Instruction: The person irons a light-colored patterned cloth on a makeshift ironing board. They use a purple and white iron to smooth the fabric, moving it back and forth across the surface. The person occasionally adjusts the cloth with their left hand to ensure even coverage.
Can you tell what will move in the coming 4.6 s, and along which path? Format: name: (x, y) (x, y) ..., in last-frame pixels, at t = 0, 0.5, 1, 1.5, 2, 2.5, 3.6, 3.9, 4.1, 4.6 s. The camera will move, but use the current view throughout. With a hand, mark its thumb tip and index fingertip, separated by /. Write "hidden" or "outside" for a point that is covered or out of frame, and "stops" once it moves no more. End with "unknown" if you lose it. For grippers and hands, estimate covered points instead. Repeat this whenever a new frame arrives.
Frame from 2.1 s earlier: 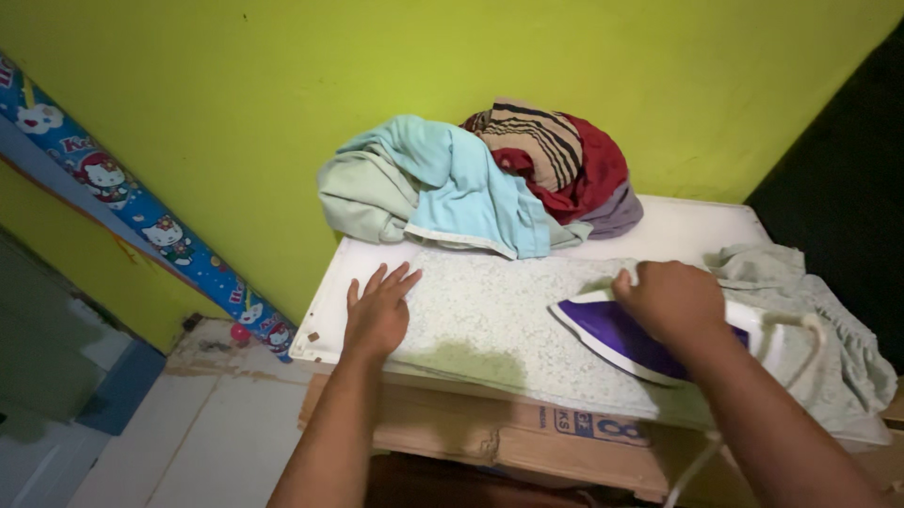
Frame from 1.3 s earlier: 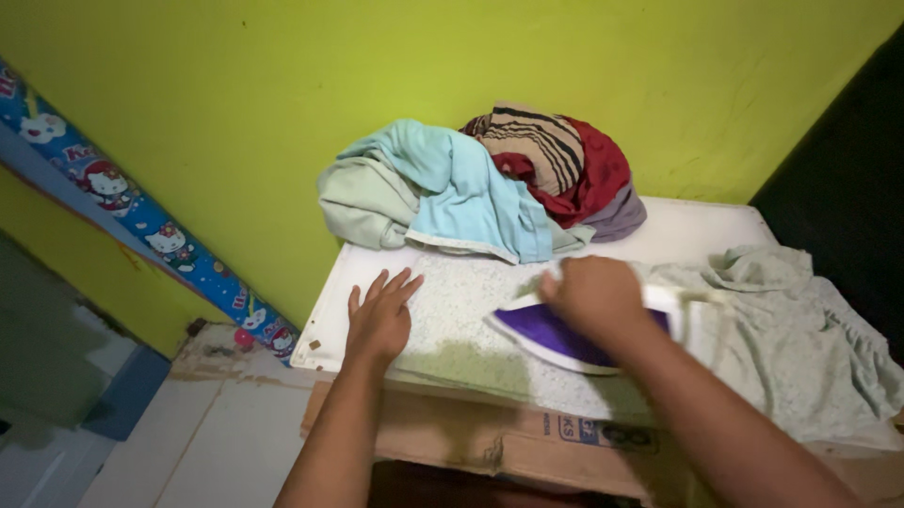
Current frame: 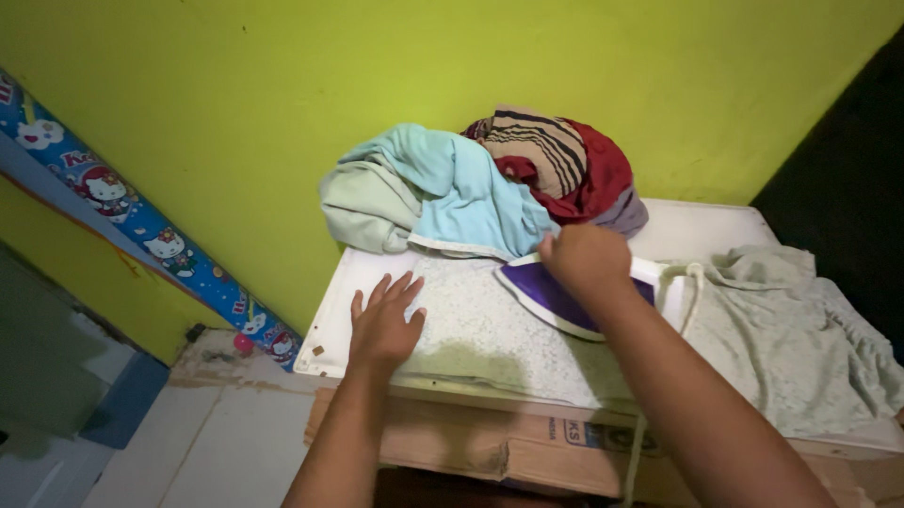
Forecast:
purple and white iron: (583, 294) (657, 312) (811, 423) outside outside outside outside outside outside outside
light patterned cloth: (607, 346) (607, 346) (632, 340) (574, 345) (561, 332) stops
left hand: (421, 314)/(419, 280) (422, 314)/(421, 281) (427, 317)/(408, 280) (329, 282)/(324, 252) (506, 351)/(498, 307) (573, 358)/(568, 309) (621, 391)/(605, 336) (620, 391)/(604, 335) (621, 386)/(606, 334) (629, 435)/(641, 388)
right hand: (543, 240)/(570, 255) (613, 250)/(640, 268) (648, 364)/(696, 344) (738, 360)/(774, 342) (803, 325)/(801, 307) outside outside outside outside (763, 435)/(782, 387)

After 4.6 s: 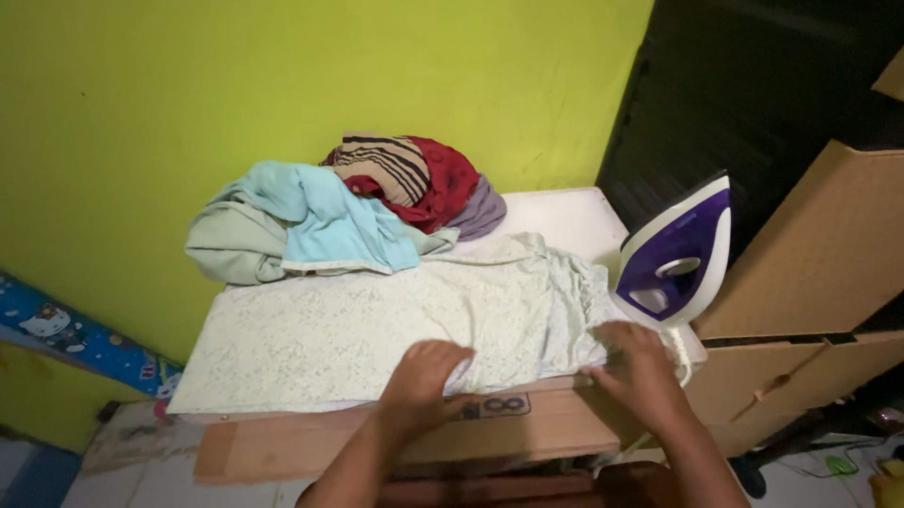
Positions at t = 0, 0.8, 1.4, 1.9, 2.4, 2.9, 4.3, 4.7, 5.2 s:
purple and white iron: (675, 258) (675, 258) (675, 258) (675, 258) (675, 258) (675, 258) (675, 258) (675, 258) (644, 254)
light patterned cloth: (410, 327) (431, 338) (467, 348) (438, 367) (393, 384) (392, 346) (369, 319) stops
left hand: (469, 396)/(470, 353) (394, 383)/(401, 356) (366, 442)/(380, 392) (242, 375)/(243, 336) (80, 315)/(68, 300) (172, 268)/(161, 263) (398, 313)/(387, 273) (390, 315)/(376, 278) (394, 338)/(373, 303)
right hand: (587, 371)/(594, 327) (690, 289)/(692, 267) (812, 160)/(818, 139) (675, 263)/(680, 242) (748, 278)/(747, 273) (614, 267)/(622, 251) (524, 343)/(544, 305) (569, 329)/(586, 305) (675, 289)/(696, 282)

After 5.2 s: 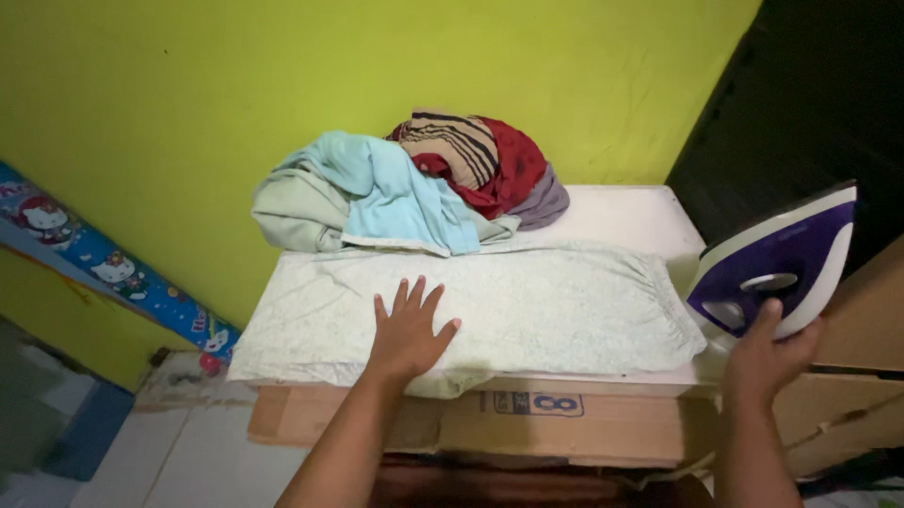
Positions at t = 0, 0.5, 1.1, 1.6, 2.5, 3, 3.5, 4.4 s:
purple and white iron: (777, 268) (770, 264) (492, 329) (489, 319) (513, 318) (515, 317) (572, 329) (619, 339)
left hand: (458, 325)/(437, 287) (420, 292)/(418, 268) (372, 289)/(382, 263) (383, 286)/(400, 269) (413, 323)/(418, 291) (421, 323)/(418, 291) (426, 325)/(421, 291) (449, 349)/(426, 294)
right hand: (771, 306)/(796, 301) (802, 278)/(817, 285) (476, 319)/(519, 288) (453, 317)/(492, 293) (479, 340)/(513, 298) (481, 331)/(525, 298) (528, 337)/(575, 308) (581, 331)/(640, 314)

